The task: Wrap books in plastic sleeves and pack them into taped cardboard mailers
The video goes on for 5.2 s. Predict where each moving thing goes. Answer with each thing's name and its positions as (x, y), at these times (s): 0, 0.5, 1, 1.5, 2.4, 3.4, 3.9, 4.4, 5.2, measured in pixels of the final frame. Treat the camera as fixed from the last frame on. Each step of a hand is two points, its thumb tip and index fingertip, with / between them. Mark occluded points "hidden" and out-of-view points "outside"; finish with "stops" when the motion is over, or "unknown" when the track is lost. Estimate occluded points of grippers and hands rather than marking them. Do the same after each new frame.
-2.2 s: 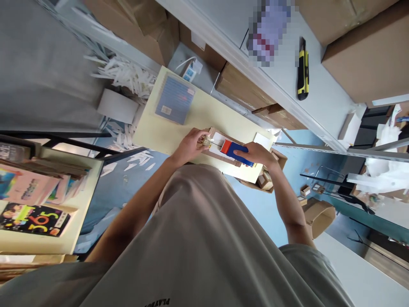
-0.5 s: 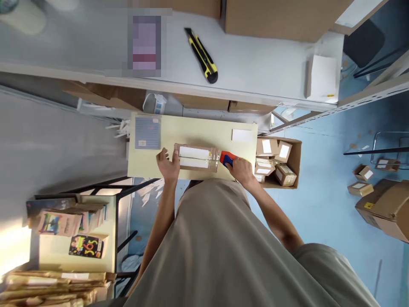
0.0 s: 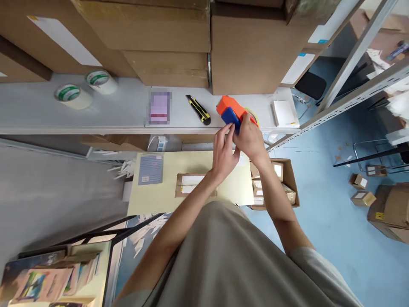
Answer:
small cardboard mailer box: (194, 185) (194, 185) (195, 181) (183, 165) (161, 165) (163, 170) (164, 169) (163, 169) (162, 172)
blue book in plastic sleeve: (151, 169) (151, 169) (151, 169) (151, 169) (151, 169) (151, 170) (154, 171) (151, 170) (149, 151)
left hand: (236, 143)/(236, 124) (188, 171)/(183, 162) (185, 183)/(184, 187) (172, 187)/(173, 185) (155, 173)/(158, 170) (144, 171)/(143, 170) (149, 170)/(143, 171) (142, 168)/(138, 170) (124, 154)/(125, 155)
right hand: (233, 126)/(237, 120) (234, 139)/(234, 127) (213, 182)/(216, 186) (211, 179)/(212, 175) (195, 168)/(201, 168) (193, 164)/(201, 168) (195, 165)/(202, 169) (189, 167)/(199, 169) (186, 177)/(188, 171)

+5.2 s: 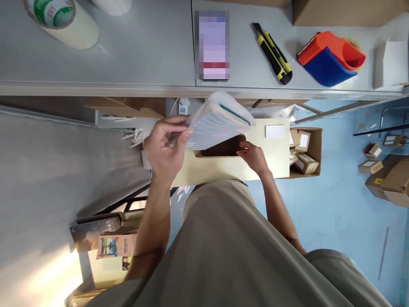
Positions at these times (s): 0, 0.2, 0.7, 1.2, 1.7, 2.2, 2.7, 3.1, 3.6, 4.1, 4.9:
blue book in plastic sleeve: (216, 122) (223, 136) (226, 149) (226, 153) (221, 151) (221, 151) hidden hidden hidden hidden hidden
left hand: (191, 128)/(184, 127) (211, 134)/(205, 136) (223, 149)/(226, 150) (219, 154)/(222, 146) (210, 156)/(206, 147) (214, 157)/(206, 139) (209, 153)/(205, 143) (205, 148)/(205, 146) (200, 146)/(202, 145) stops
right hand: (236, 151)/(236, 144) (239, 155)/(240, 145) (238, 156)/(241, 143) (245, 152)/(246, 146) (238, 150)/(238, 145) (233, 153)/(231, 142) (235, 152)/(234, 144) (236, 148)/(233, 148) (239, 148)/(236, 148) (239, 149)/(238, 148) (238, 145)/(236, 148)

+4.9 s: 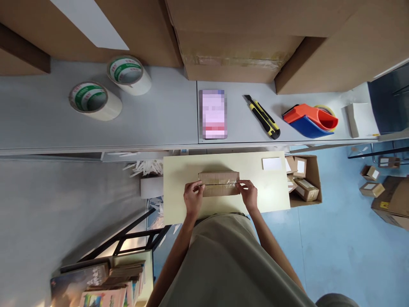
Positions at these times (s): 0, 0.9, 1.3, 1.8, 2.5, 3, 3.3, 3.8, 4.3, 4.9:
orange and blue tape dispenser: (311, 120) (311, 120) (311, 120) (311, 120) (296, 178) (277, 205) (269, 218) (267, 218) (273, 207) (273, 204)
small cardboard mailer box: (219, 183) (234, 185) (257, 188) (256, 188) stops
left hand: (202, 184)/(202, 183) (216, 187)/(214, 186) (242, 190)/(240, 189) (269, 175)/(268, 171) (307, 204)/(292, 197) (271, 212)/(270, 207) (262, 214)/(258, 211) (244, 206)/(243, 207) (235, 190)/(235, 192) (241, 192)/(232, 183)
right hand: (238, 183)/(236, 184) (253, 186)/(251, 185) (277, 187)/(274, 188) (305, 165)/(303, 153) (311, 201)/(303, 189) (289, 224)/(283, 210) (277, 232)/(279, 221) (265, 229)/(277, 223) (267, 217)/(284, 216) (267, 211)/(282, 212)

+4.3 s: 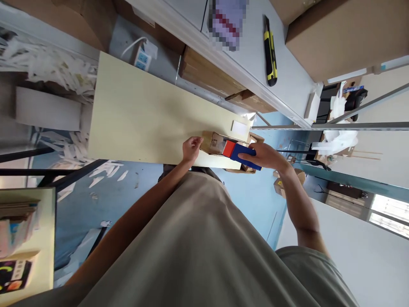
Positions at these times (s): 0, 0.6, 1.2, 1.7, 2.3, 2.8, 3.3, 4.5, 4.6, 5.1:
orange and blue tape dispenser: (240, 153) (240, 152) (234, 150) (246, 152) (241, 151) (260, 163) (249, 158) (290, 84) (291, 85) (290, 88)
small cardboard mailer box: (218, 144) (217, 144) (225, 146) (224, 146) (225, 146) (228, 148) (228, 148) (242, 152) (242, 152) (233, 149)
left hand: (203, 137)/(202, 140) (206, 144)/(197, 135) (219, 148)/(222, 134) (214, 146)/(219, 137) (215, 139)/(214, 140) (215, 139)/(214, 139) (216, 139)/(214, 140) (248, 125)/(249, 114) (240, 126)/(240, 117) (217, 144)/(215, 143)
right hand: (237, 155)/(248, 158) (237, 153)/(247, 156) (231, 153)/(242, 153) (243, 153)/(252, 156) (239, 152)/(242, 151) (257, 163)/(262, 166) (245, 160)/(247, 158) (287, 98)/(289, 86) (287, 104)/(288, 92) (244, 155)/(239, 153)

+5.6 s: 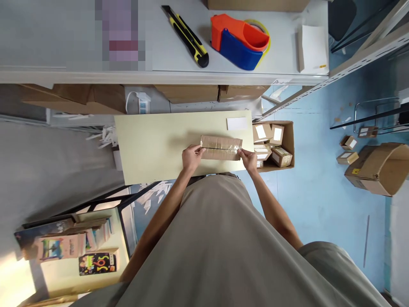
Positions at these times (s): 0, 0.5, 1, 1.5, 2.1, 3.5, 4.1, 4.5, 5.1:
small cardboard mailer box: (221, 148) (197, 134) (196, 138) stops
white shipping label: (237, 124) (237, 124) (237, 124) (235, 123) (236, 122) (255, 121) (241, 135) (204, 141) (132, 146)
left hand: (203, 148)/(204, 146) (182, 152)/(182, 149) (223, 139)/(218, 129) (228, 129)/(227, 125) (227, 124)/(228, 126) (242, 129)/(245, 120) (229, 144)/(228, 147) (198, 158)/(198, 160) (128, 162)/(134, 165)
right hand: (237, 148)/(236, 155) (218, 146)/(214, 145) (246, 130)/(247, 129) (244, 125)/(243, 125) (246, 120)/(244, 126) (264, 118)/(259, 123) (248, 129)/(247, 139) (213, 132)/(218, 144) (147, 133)/(161, 130)

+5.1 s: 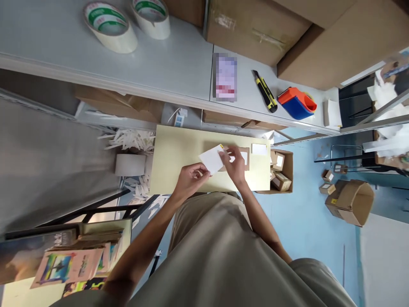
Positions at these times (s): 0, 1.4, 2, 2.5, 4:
white shipping label: (213, 159) (173, 165) (199, 155) (219, 161) (248, 168)
left hand: (210, 173)/(209, 175) (178, 171)/(180, 173) (152, 159)/(152, 160) (147, 141)/(135, 138) (248, 168)/(239, 170)
right hand: (222, 150)/(225, 148) (174, 174)/(177, 173) (215, 159)/(215, 161) (229, 165)/(229, 168) (258, 168)/(253, 172)

